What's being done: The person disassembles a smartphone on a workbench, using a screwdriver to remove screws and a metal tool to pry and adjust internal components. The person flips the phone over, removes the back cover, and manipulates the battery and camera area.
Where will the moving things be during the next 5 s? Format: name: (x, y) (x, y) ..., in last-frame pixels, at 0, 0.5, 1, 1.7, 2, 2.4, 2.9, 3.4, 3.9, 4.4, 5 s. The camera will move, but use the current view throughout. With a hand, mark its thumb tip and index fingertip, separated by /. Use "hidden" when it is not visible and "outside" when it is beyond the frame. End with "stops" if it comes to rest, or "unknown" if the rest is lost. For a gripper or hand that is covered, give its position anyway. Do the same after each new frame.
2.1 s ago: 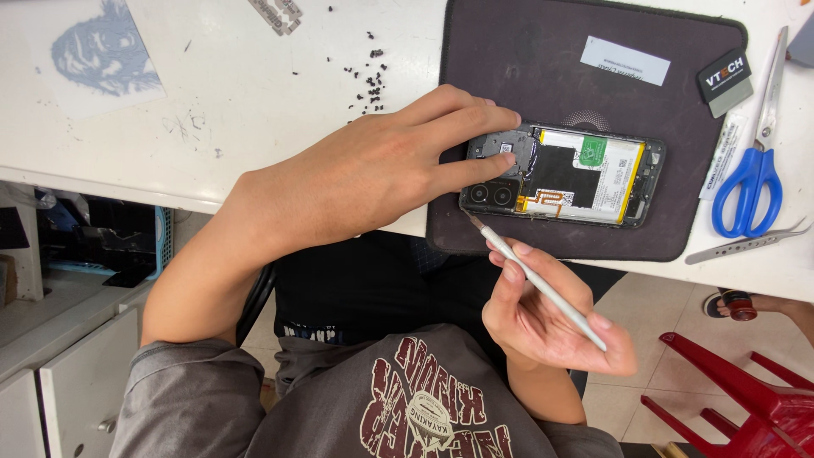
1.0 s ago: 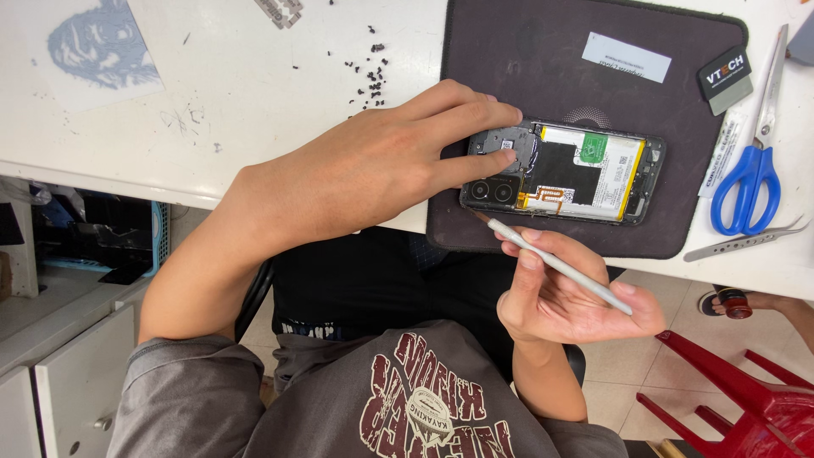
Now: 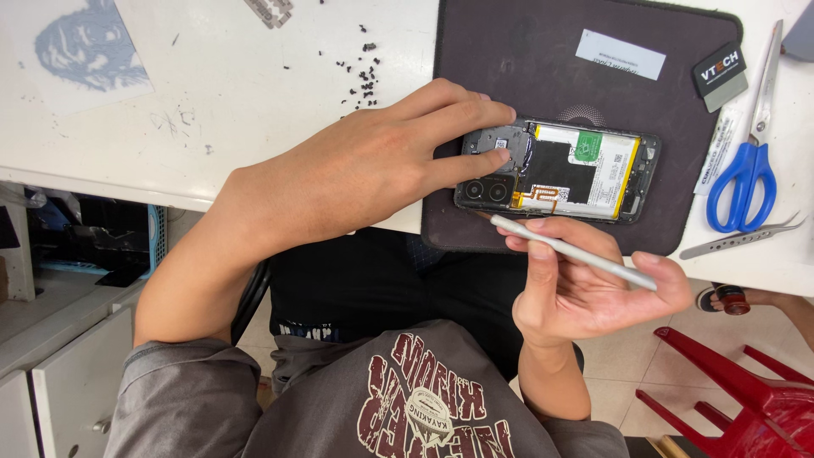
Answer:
silver metal craft knife: (567, 249) (556, 255) (550, 258) (591, 228) (587, 223) (605, 232) (600, 100) (631, 129) (610, 127) (587, 126) (606, 131)
left hand: (442, 176)/(504, 151) (442, 172)/(507, 150) (446, 176)/(510, 153) (451, 294)/(411, 193) (454, 383)/(444, 309) (429, 281)/(423, 218) (451, 244)/(431, 140) (454, 233)/(441, 173) (461, 228)/(444, 166) stops
right hand: (544, 229)/(629, 249) (531, 234)/(606, 261) (530, 237)/(604, 260) (576, 219)/(663, 213) (585, 224)/(647, 190) (582, 231)/(714, 180) (555, 119)/(717, 17) (572, 124)/(744, 82) (556, 133)/(715, 101) (536, 133)/(699, 89) (544, 130)/(709, 97)

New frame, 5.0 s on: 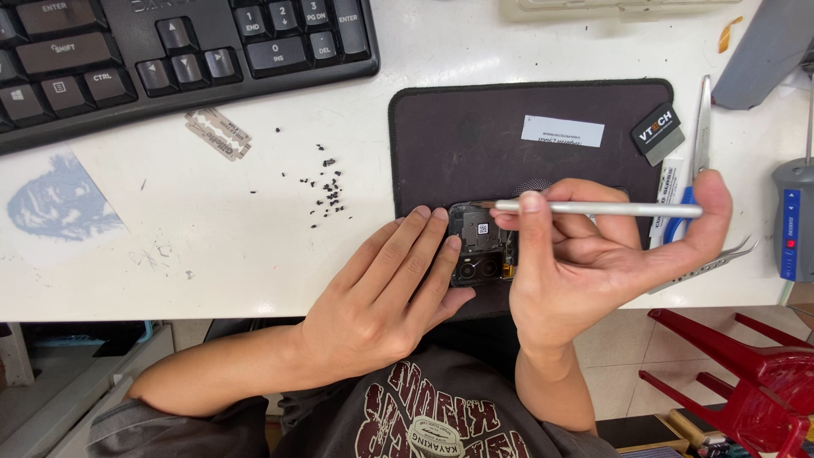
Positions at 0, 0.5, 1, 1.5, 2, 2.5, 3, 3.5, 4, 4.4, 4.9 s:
silver metal craft knife: (591, 207) (587, 199) (584, 206) (556, 181) (568, 179) (558, 182) (600, 210) (626, 209) (617, 205) (618, 207) (597, 210)
right hand: (536, 199)/(680, 188) (543, 195)/(695, 180) (530, 194)/(669, 165) (517, 187)/(648, 131) (521, 184)/(664, 129) (512, 185)/(658, 122) (556, 199)/(729, 176) (580, 198)/(747, 194) (572, 194)/(727, 180) (568, 195)/(718, 182) (549, 197)/(705, 182)

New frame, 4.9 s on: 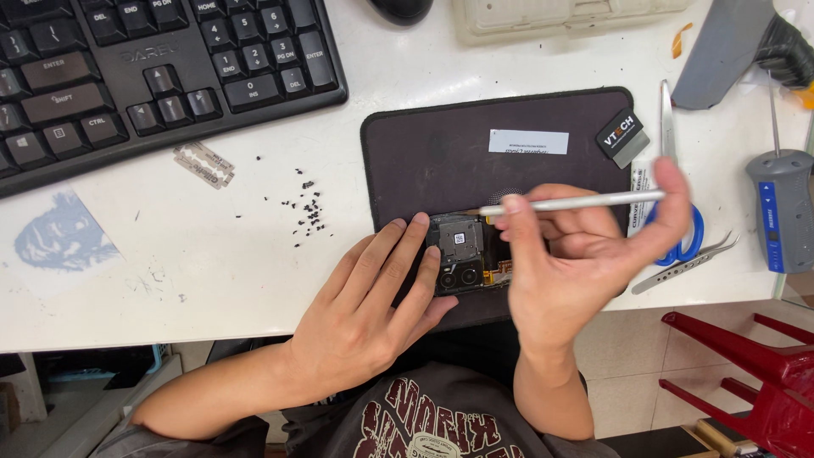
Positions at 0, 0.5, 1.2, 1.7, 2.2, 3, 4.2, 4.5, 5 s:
silver metal craft knife: (565, 204) (554, 204) (554, 199) (534, 198) (606, 178) (612, 165) (602, 163) (607, 160) (600, 163)
left hand: (447, 303)/(426, 251) (448, 305)/(427, 252) (446, 304)/(426, 252) (445, 303)/(422, 253) (438, 292)/(418, 247) (441, 287)/(416, 247) stops
right hand: (518, 196)/(661, 168) (507, 200)/(643, 174) (509, 192)/(640, 159) (488, 197)/(605, 159) (560, 185)/(690, 147) (573, 167)/(699, 126) (564, 160)/(679, 113) (569, 157)/(690, 117) (567, 158)/(681, 113)

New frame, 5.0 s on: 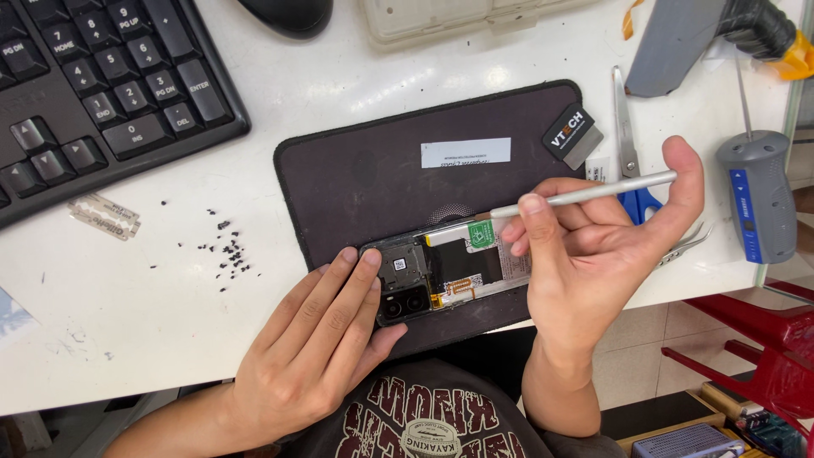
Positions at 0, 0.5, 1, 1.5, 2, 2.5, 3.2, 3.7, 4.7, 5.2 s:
right hand: (538, 190)/(669, 144) (523, 189)/(650, 133) (539, 188)/(664, 139) (536, 193)/(659, 145) (534, 192)/(652, 149) stops

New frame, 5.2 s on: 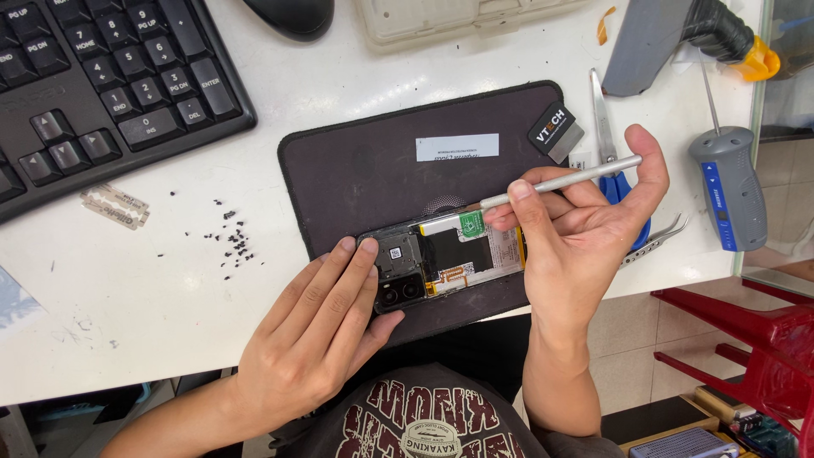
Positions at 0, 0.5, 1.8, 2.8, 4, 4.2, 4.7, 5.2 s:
silver metal craft knife: (555, 184) (554, 183) (560, 177) hidden (685, 205) stops
left hand: (393, 314)/(368, 270) (393, 312)/(368, 271) (393, 294)/(374, 247) (439, 335)/(425, 323) (450, 263)/(432, 244) (519, 315)/(523, 295) (623, 339)/(631, 342) (607, 334)/(605, 327)
right hand: (521, 180)/(623, 138) (519, 180)/(620, 140) (530, 178)/(642, 142) (605, 289)/(687, 199) (784, 126)/(785, 124) (768, 90)/(772, 84) (752, 75)/(776, 62) (737, 85)/(752, 73)

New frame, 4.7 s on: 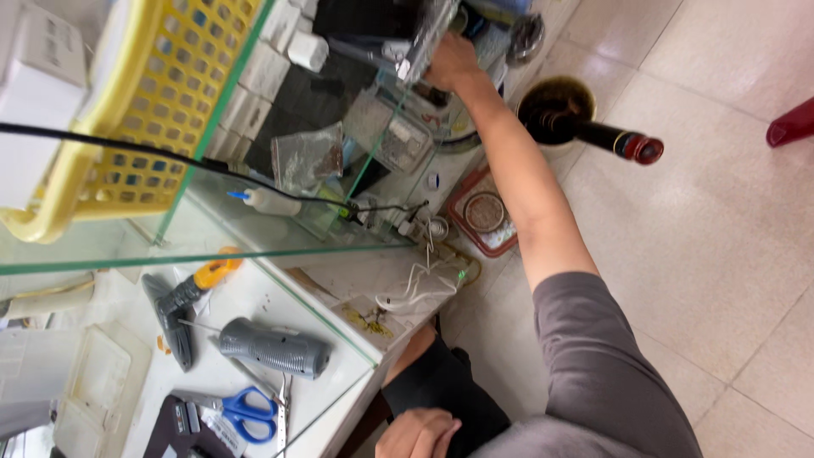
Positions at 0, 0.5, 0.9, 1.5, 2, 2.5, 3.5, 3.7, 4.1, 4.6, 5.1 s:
clear plastic tub of small tools and glue: (424, 94) (424, 94) (424, 94) (424, 94) (424, 94) (427, 91) (544, 205) (531, 289) outside outside (525, 284)
left hand: (458, 413)/(446, 419) (448, 418)/(438, 413) (439, 415)/(431, 411) (446, 416)/(436, 412) (446, 418)/(438, 413) (448, 428)/(440, 424) outside/(445, 452) outside/(446, 457) outside outside outside
right hand: (428, 72)/(428, 48) (437, 81)/(434, 65) (430, 67)/(435, 51) (420, 74)/(418, 71) (412, 71)/(417, 56) (454, 81)/(474, 63) (591, 187)/(582, 173) (593, 248)/(582, 229) (579, 444)/(546, 404) outside (616, 231)/(616, 211)

